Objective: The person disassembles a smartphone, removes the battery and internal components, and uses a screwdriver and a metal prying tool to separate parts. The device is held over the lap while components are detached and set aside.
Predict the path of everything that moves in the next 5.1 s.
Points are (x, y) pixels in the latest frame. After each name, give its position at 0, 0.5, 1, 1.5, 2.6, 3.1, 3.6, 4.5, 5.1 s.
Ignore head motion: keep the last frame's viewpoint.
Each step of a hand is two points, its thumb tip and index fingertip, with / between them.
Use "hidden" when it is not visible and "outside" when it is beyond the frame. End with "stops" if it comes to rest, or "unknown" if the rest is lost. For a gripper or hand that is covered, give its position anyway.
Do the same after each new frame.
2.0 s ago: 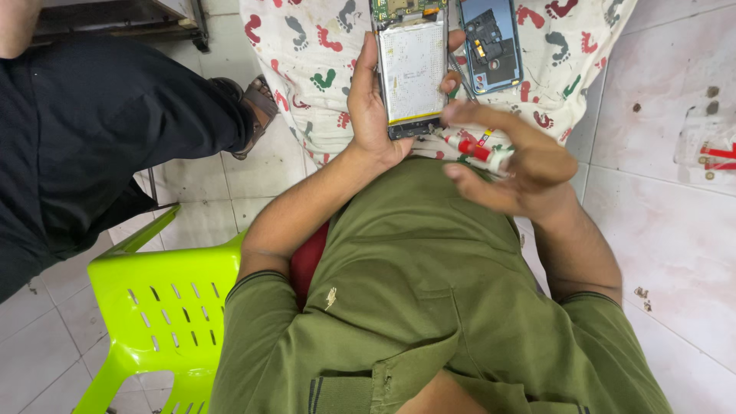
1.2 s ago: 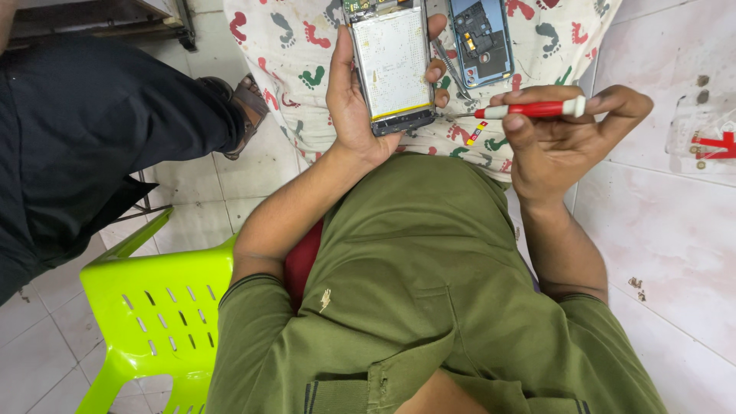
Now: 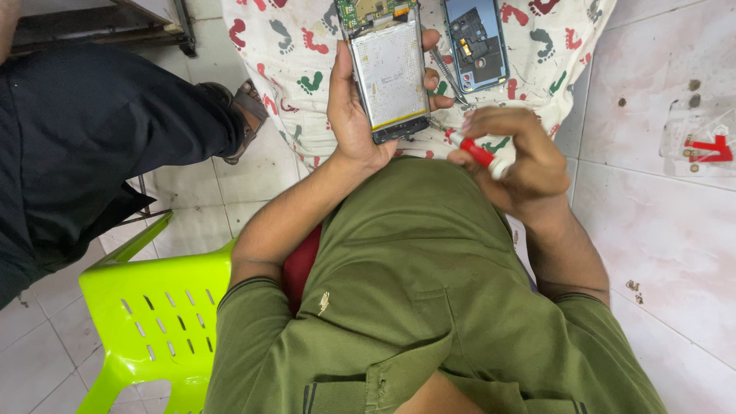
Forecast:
opened smartphone body: (385, 60) (387, 59) (388, 57) (389, 58) (389, 58) (394, 59) (392, 58) (387, 59) (398, 71)
red and white screwdriver: (475, 151) (484, 142) (485, 150) (485, 147) (488, 132) (491, 131) (534, 90) (551, 75) (479, 100)
silver phone battery: (389, 75) (392, 74) (392, 72) (392, 72) (392, 73) (397, 72) (395, 72) (390, 72) (401, 86)
left hand: (334, 47)/(410, 28) (338, 44)/(414, 27) (338, 43)/(415, 27) (338, 44)/(415, 27) (337, 43)/(414, 24) (342, 42)/(418, 26) (337, 41)/(417, 23) (332, 41)/(415, 24) (338, 54)/(429, 42)
right hand: (445, 150)/(509, 160) (464, 159)/(537, 163) (459, 154)/(498, 124) (466, 150)/(529, 157) (462, 149)/(539, 143) (466, 145)/(540, 139) (521, 96)/(593, 66) (551, 69)/(592, 39) (481, 80)/(520, 51)

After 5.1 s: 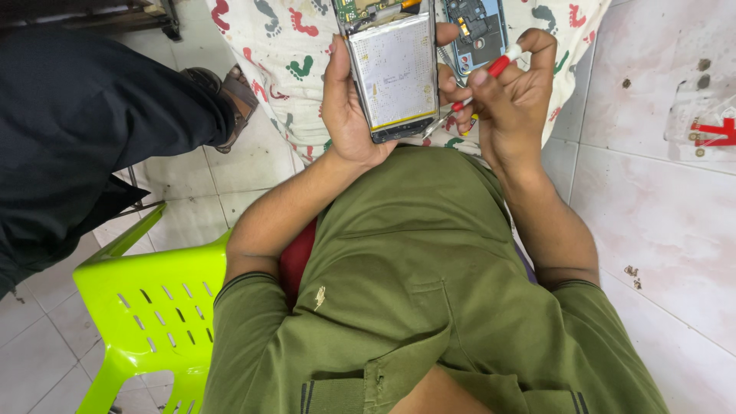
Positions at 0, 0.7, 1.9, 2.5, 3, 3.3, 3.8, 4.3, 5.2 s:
opened smartphone body: (391, 58) (380, 47) (391, 51) (391, 54) (400, 56) (403, 56) (406, 58) stops
red and white screwdriver: (477, 87) (453, 78) (448, 83) stops
silver phone battery: (394, 74) (384, 60) (393, 66) (392, 67) (401, 69) (404, 69) (407, 70) stops
small black speaker cover: (404, 131) (397, 116) (390, 125) (391, 122) (397, 120) (399, 120) (405, 120) (408, 121) (400, 131)
left hand: (326, 40)/(423, 26) (326, 32)/(404, 10) (346, 34)/(407, 15) (349, 34)/(407, 26) (351, 33)/(421, 23) (355, 34)/(421, 23) (363, 38)/(428, 28) (365, 38)/(433, 25) (366, 34)/(435, 30)
right hand: (479, 66)/(520, 34) (443, 81)/(455, 57) (408, 131)/(403, 110) (402, 135)/(401, 106) (420, 116)/(414, 104) (419, 118)/(413, 102) (427, 124)/(419, 107) (425, 116)/(421, 104) (409, 147)/(412, 119)

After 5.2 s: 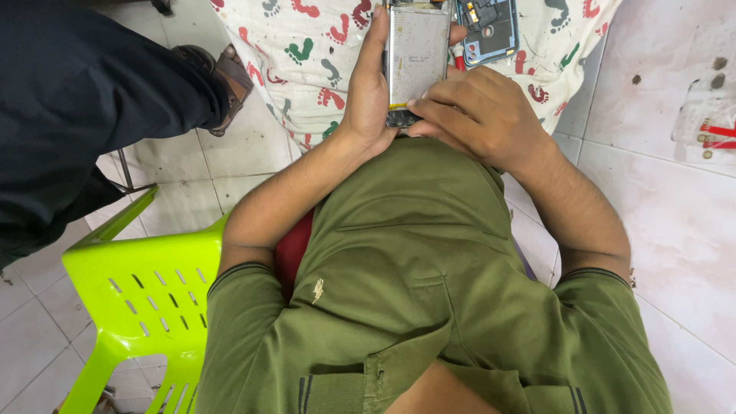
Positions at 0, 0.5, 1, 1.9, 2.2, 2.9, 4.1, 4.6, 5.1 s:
opened smartphone body: (417, 43) (418, 46) (417, 46) (415, 49) (417, 51) (426, 59) (450, 79) (456, 79) (475, 67)
silver phone battery: (417, 56) (418, 59) (417, 59) (416, 61) (417, 63) (423, 72) (443, 90) (450, 91) (422, 79)
small black speaker cover: (404, 118) (404, 120) (402, 119) (408, 111) (410, 114) (419, 119) (423, 140) (426, 141) (444, 154)
left hand: (371, 14)/(443, 12) (371, 18)/(443, 17) (372, 16)/(442, 15) (371, 20)/(441, 20) (374, 22)/(441, 21) (384, 46)/(429, 37) (429, 72)/(434, 100) (440, 71)/(449, 64) (452, 90)/(467, 54)
right hand: (412, 135)/(417, 105) (415, 137)/(416, 107) (426, 122)/(417, 121) (435, 117)/(422, 102) (428, 120)/(426, 104) (434, 124)/(434, 110) (434, 144)/(427, 131) (439, 145)/(434, 136) (460, 155)/(443, 154)

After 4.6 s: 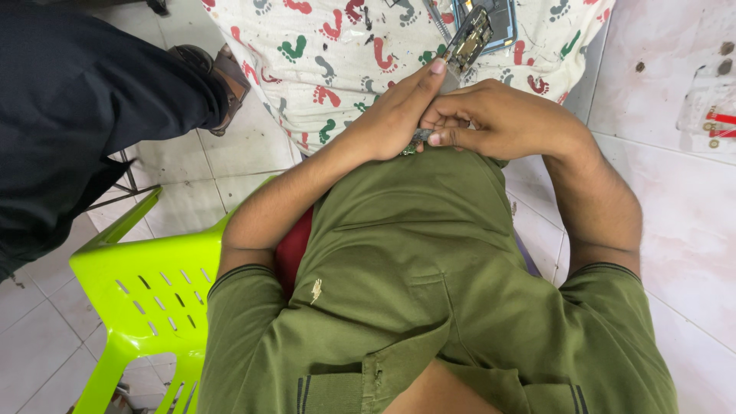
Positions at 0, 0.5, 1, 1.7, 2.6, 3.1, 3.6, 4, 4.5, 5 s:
opened smartphone body: (452, 71) (471, 59) (393, 36) (418, 45) (426, 56) (412, 65) (418, 81) (422, 89) (419, 77) (421, 80)
silver phone battery: (446, 84) (418, 72) (386, 60) (407, 79) (417, 93) (407, 99) (410, 112) (415, 118) (412, 108) (414, 111)
small black speaker cover: (422, 136) (438, 149) (497, 19) outside stops
left hand: (435, 64)/(446, 56) (447, 83)/(463, 46) (351, 10)/(422, 26) (372, 36)/(435, 54) (378, 60)/(437, 45) (357, 84)/(407, 57) (366, 110)/(434, 62) (370, 117)/(442, 74) (361, 92)/(432, 52) (365, 91)/(437, 51)
right hand: (437, 139)/(432, 130) (457, 149)/(440, 148) (489, 36)/(498, 9) (442, 52)/(482, 43) (444, 55)/(485, 31) (431, 84)/(462, 37) (414, 126)/(462, 69) (407, 147)/(467, 75) (405, 143)/(466, 60) (405, 143)/(464, 60)

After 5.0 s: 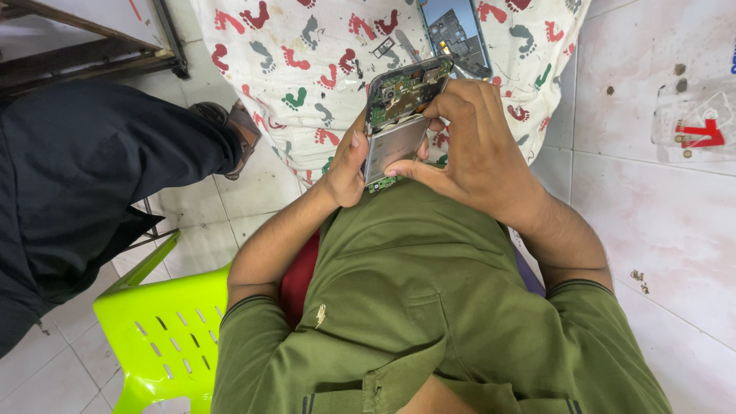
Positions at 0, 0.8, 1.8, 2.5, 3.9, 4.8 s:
opened smartphone body: (400, 123) (397, 121) (371, 96) (333, 78) (337, 72) (357, 116)
silver phone battery: (397, 148) (393, 146) (369, 124) (342, 104) (346, 99) (364, 146)
left hand: (351, 136)/(413, 97) (348, 129)/(409, 98) (326, 111)/(379, 73) (283, 84)/(365, 69) (291, 76)/(375, 59) (300, 122)/(395, 105)
right hand: (392, 176)/(434, 105) (390, 173)/(429, 102) (370, 163)/(398, 82) (421, 64)/outside outside (508, 176)/(484, 153)

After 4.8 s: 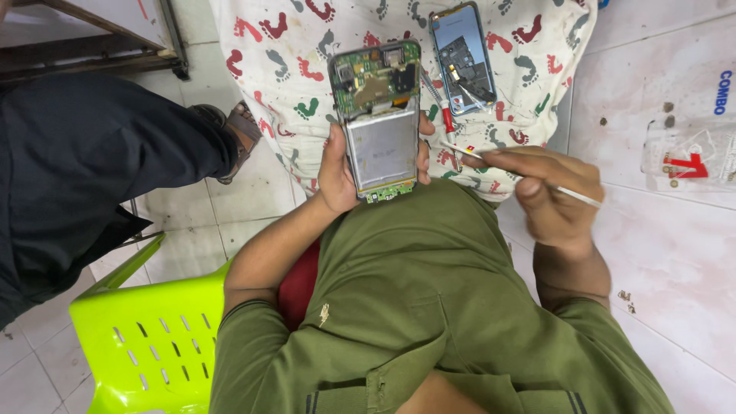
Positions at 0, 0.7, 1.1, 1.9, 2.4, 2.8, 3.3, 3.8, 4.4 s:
opened smartphone body: (379, 121) (423, 191) (430, 207) (433, 210) (433, 204) (432, 194) (432, 183) stops
thin metal prying tool: (523, 174) (549, 196) (566, 216) (553, 202) (540, 193) (536, 182) (528, 175) (513, 171) (518, 202)
silver phone battery: (384, 149) (403, 208) hidden hidden (414, 216) (408, 213) (409, 205) (415, 207) (422, 208)
left hand: (326, 122)/(415, 114) (361, 207)/(434, 173) (365, 225)/(438, 192) (368, 222)/(440, 194) (368, 212)/(438, 186) (374, 198)/(446, 180) (375, 193)/(448, 174) (382, 193)/(440, 167) (386, 190)/(444, 167)
right hand: (523, 184)/(498, 163) (508, 206)/(496, 185) (503, 223)/(497, 204) (503, 211)/(492, 205) (500, 199)/(490, 201) (508, 197)/(484, 196) (495, 186)/(488, 172) (480, 185)/(489, 182) (470, 202)/(474, 192)

